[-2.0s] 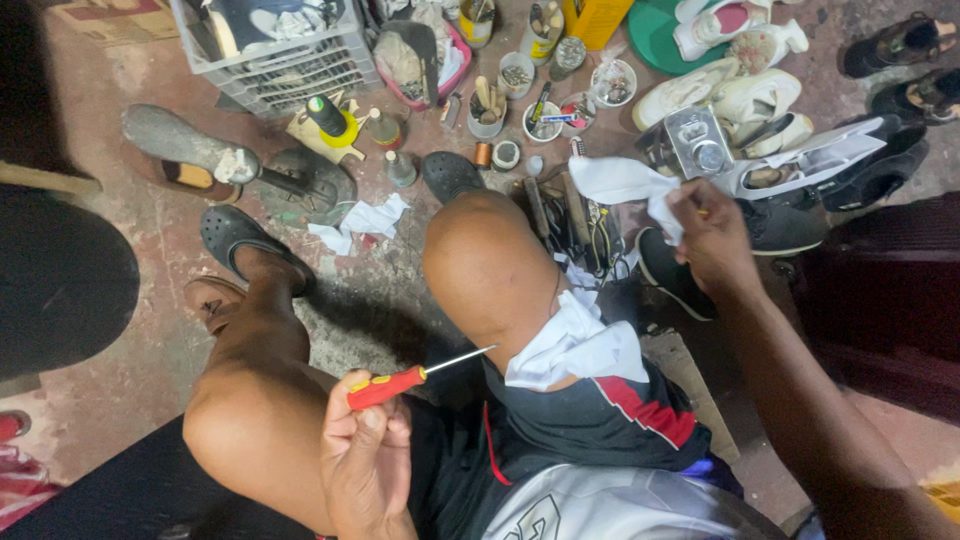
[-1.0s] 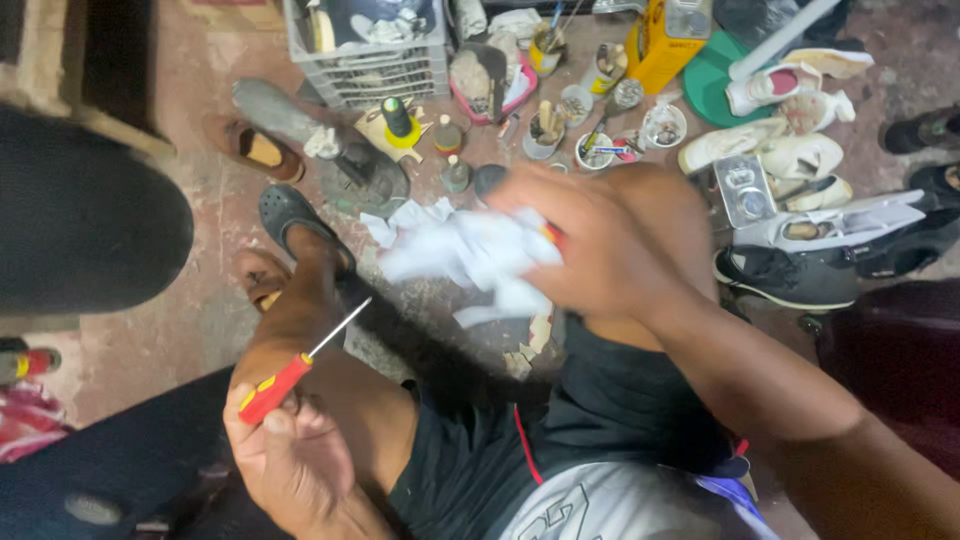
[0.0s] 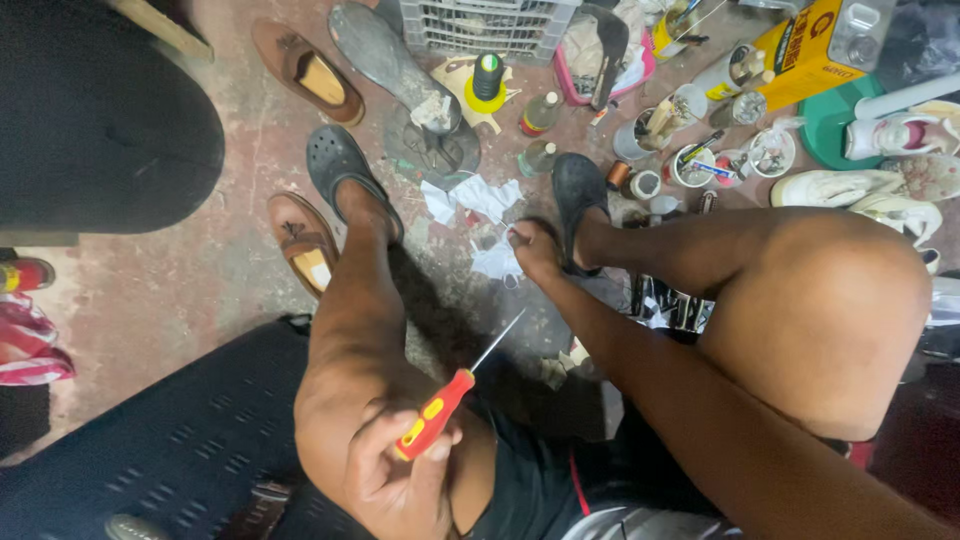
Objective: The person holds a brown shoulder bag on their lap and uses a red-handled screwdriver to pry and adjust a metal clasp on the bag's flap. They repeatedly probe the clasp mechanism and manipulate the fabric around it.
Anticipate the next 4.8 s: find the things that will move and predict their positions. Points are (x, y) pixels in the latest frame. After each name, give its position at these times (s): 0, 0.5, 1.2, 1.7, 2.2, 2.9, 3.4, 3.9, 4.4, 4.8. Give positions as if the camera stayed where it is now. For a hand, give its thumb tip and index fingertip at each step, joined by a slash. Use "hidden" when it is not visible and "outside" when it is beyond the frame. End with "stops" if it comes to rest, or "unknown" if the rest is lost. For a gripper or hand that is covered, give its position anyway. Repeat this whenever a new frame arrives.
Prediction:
red-handled screwdriver: (447, 401) (407, 420) outside outside outside hidden outside outside (801, 304) (801, 444)
brown shoulder bag: hidden outside outside outside outside outside outside (748, 523) (695, 422) (707, 472)
white cloth scraps: (497, 256) (508, 260) (524, 265) stops
left hand: (443, 437)/(408, 417) (403, 446)/(382, 410) outside outside outside outside outside outside outside outside
right hand: (506, 233)/(512, 220) (467, 369)/(385, 377) outside outside outside unknown

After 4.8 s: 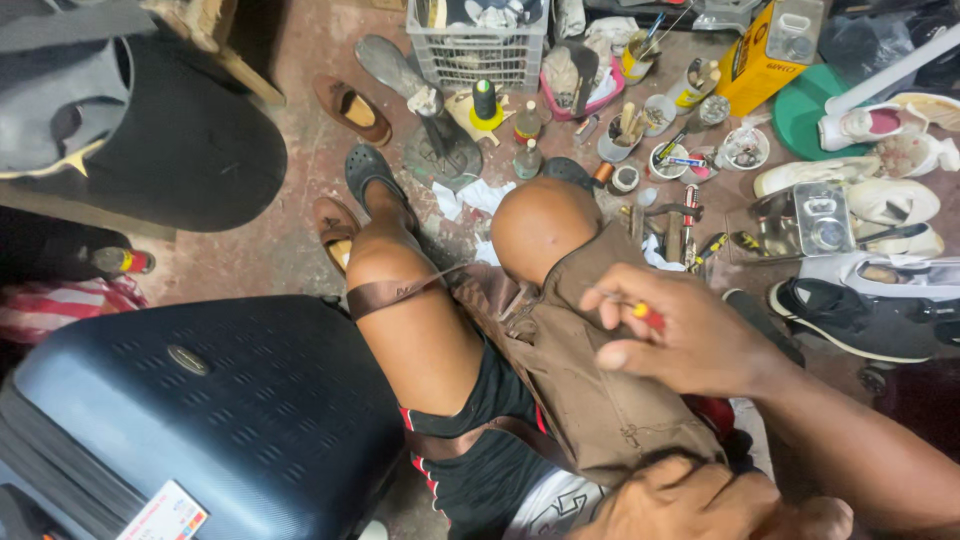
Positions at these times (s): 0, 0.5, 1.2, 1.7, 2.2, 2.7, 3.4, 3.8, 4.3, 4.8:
red-handled screwdriver: (642, 312) (613, 307) (568, 305) (603, 324) (602, 312) (612, 330) (559, 305) (585, 288) (618, 268) (475, 395)
brown shoulder bag: (600, 375) (637, 413) (637, 411) (650, 424) (644, 420) (663, 432) (609, 419) (587, 447) (599, 381) (568, 470)
left hand: (765, 531)/(816, 512) (549, 394)/(568, 351) (547, 415)/(561, 390) (515, 444)/(528, 437) (443, 414)/(466, 401) (573, 445)/(601, 409) (511, 350)/(487, 312) (471, 346)/(450, 318) outside/(160, 521) (420, 414)/(392, 380)
right hand: (601, 362)/(594, 311) (595, 353)/(585, 304) (571, 349)/(578, 293) (600, 347)/(601, 327) (568, 349)/(605, 349) (589, 367)/(599, 372) (550, 348)/(529, 301) (522, 364)/(493, 324) (560, 295)/(540, 273) (434, 421)/(388, 407)

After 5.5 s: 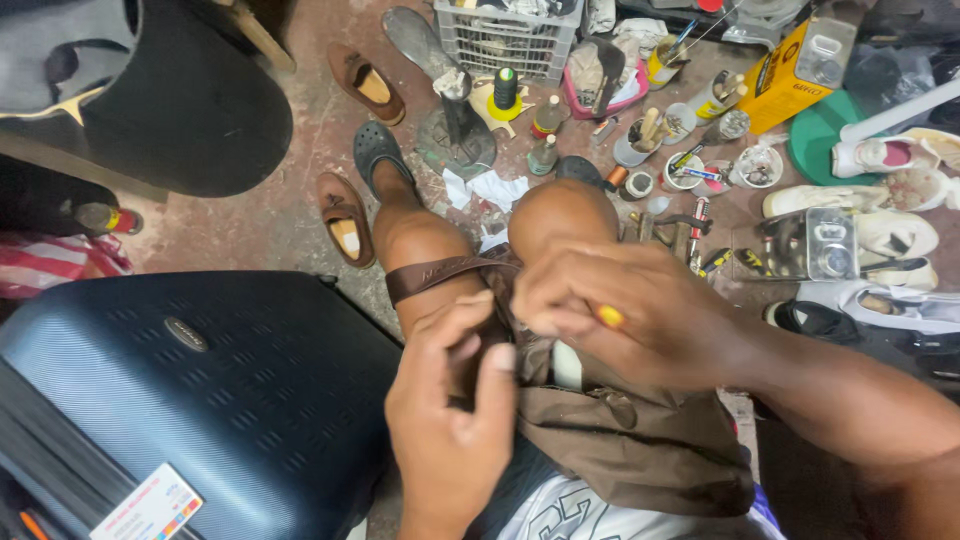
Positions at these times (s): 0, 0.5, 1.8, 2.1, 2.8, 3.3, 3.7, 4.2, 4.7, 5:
red-handled screwdriver: (606, 314) (623, 421) (646, 339) (670, 257) (621, 422) (629, 386) (641, 402) (634, 406) (663, 452) (680, 442)
brown shoulder bag: (630, 428) (625, 395) (690, 432) (668, 422) (652, 444) (646, 424) (648, 423) (642, 427) (691, 462) (694, 442)
left hand: (504, 353)/(473, 306) (561, 344)/(538, 282) (553, 317)/(554, 302) (541, 331)/(528, 325) (552, 306)/(553, 309) (530, 316)/(548, 304) (539, 322)/(575, 297) (535, 307)/(572, 290) (553, 338)/(605, 303) (573, 347)/(617, 310)
right hand: (539, 334)/(538, 318) (645, 412)/(618, 384) (667, 333)/(644, 312) (667, 269)/(660, 243) (637, 388)/(612, 374) (673, 344)/(626, 341) (671, 370)/(650, 353) (653, 375)/(620, 357) (730, 428)/(663, 385) (724, 417)/(673, 383)

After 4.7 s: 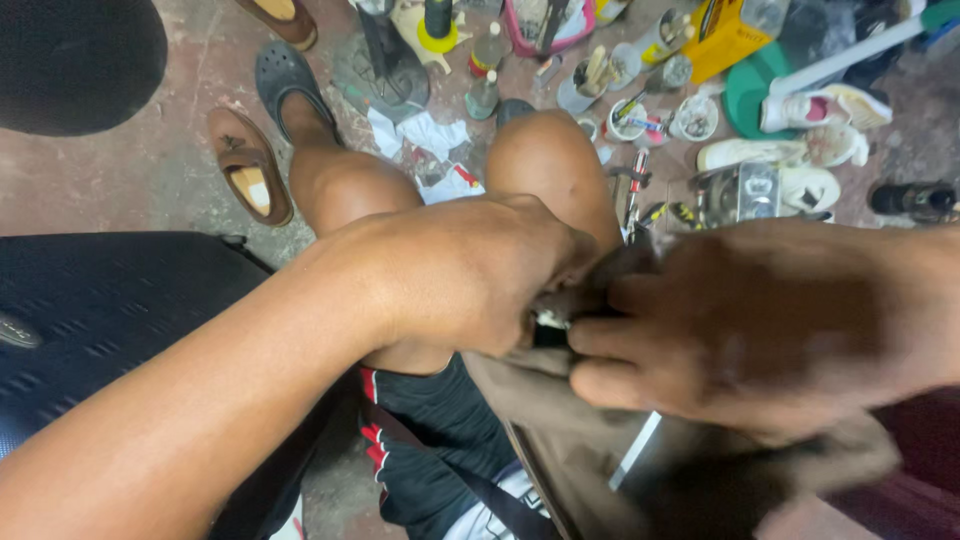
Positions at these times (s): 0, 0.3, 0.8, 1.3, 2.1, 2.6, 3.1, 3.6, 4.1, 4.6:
red-handled screwdriver: (639, 444) (662, 442) (589, 392) (592, 361) (569, 311) (569, 275) (681, 190) (707, 276) outside hidden
brown shoulder bag: (667, 450) (673, 433) (592, 400) (584, 396) (603, 386) (594, 371) (591, 364) (574, 354) (686, 269) (607, 304)
left hand: (512, 326)/(569, 279) (537, 337)/(584, 287) (467, 319)/(503, 263) (459, 302)/(494, 244) (493, 277)/(478, 236) (485, 250)/(497, 209) (466, 293)/(484, 246) (464, 310)/(492, 254) (521, 279)/(540, 260) (480, 261)/(477, 252)
right hand: (708, 413)/(637, 370) (708, 409)/(653, 376) (618, 368)/(568, 345) (624, 330)/(570, 316) (576, 293)/(566, 268) (573, 267)/(562, 248) (645, 193)/(637, 193) (681, 269)/(681, 270) (817, 15)/(825, 23) (677, 243)/(671, 208)

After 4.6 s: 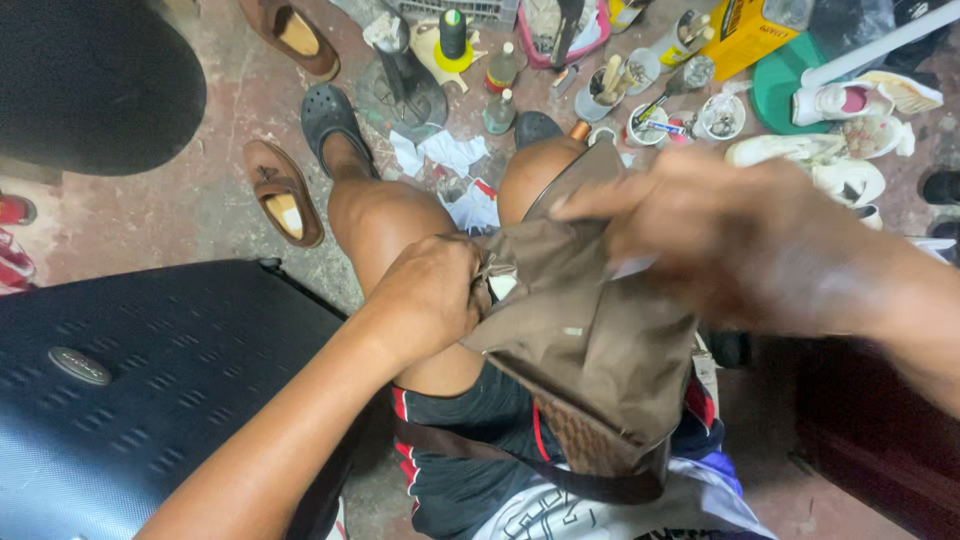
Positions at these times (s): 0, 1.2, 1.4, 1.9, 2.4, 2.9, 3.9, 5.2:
red-handled screwdriver: hidden (518, 309) (516, 281) (538, 340) (538, 396) (544, 433) (541, 343) (544, 349)
brown shoulder bag: (593, 337) (582, 374) (590, 362) (578, 369) (573, 382) (560, 367) (583, 382) (590, 377)
left hand: (471, 294)/(468, 284) (480, 296)/(505, 235) (473, 295)/(497, 232) (456, 284)/(460, 272) (463, 301)/(477, 263) (449, 312)/(491, 274) (468, 291)/(497, 250) (484, 311)/(477, 290)
right hand: (654, 280)/(645, 247) (550, 298)/(551, 296) (550, 274)/(559, 279) (578, 349)/(572, 317) (597, 382)/(549, 349) (632, 445)/(552, 391) (593, 342)/(551, 324) (605, 354)/(578, 328)

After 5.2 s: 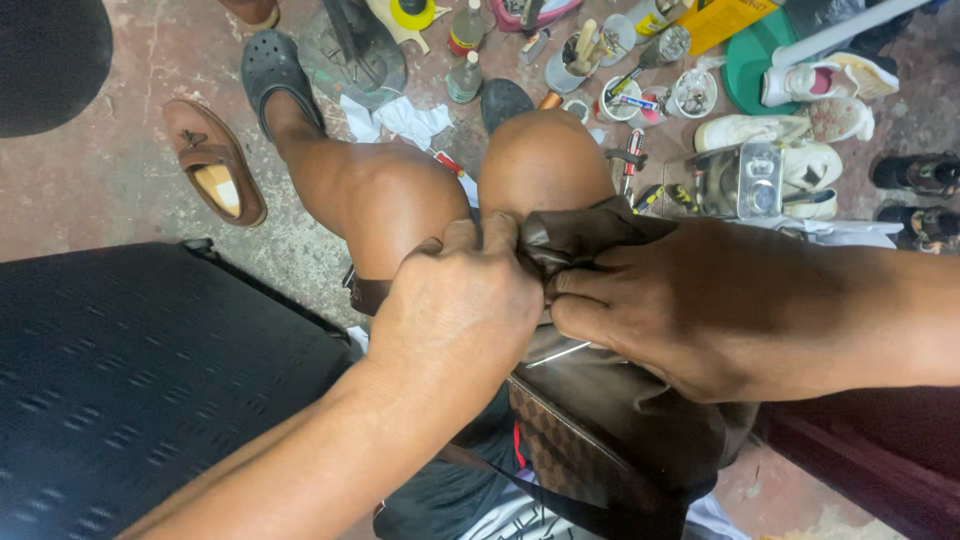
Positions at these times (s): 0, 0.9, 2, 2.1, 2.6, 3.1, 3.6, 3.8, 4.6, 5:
red-handled screwdriver: (566, 353) (612, 323) hidden hidden hidden hidden (623, 377) (637, 330) (620, 373) (613, 360)
brown shoulder bag: (615, 382) (611, 384) (631, 333) (627, 314) (708, 384) (691, 389) (686, 442) (697, 436) (690, 441) (720, 447)
left hand: (493, 308)/(485, 284) (487, 276)/(479, 257) (515, 253)/(478, 245) (518, 249)/(485, 239) (581, 384)/(546, 378) (543, 362)/(542, 357) (552, 360)/(552, 330) (558, 354)/(557, 325) (560, 355)/(554, 313) (563, 327)/(572, 285)
right hand: (633, 358)/(604, 330) (663, 316)/(601, 290) (615, 515)/(607, 500) (609, 485)/(595, 471) outside (814, 531)/(749, 500) (655, 411)/(604, 376) (651, 366)/(657, 356) (667, 371)/(664, 361) (675, 346)/(644, 321)

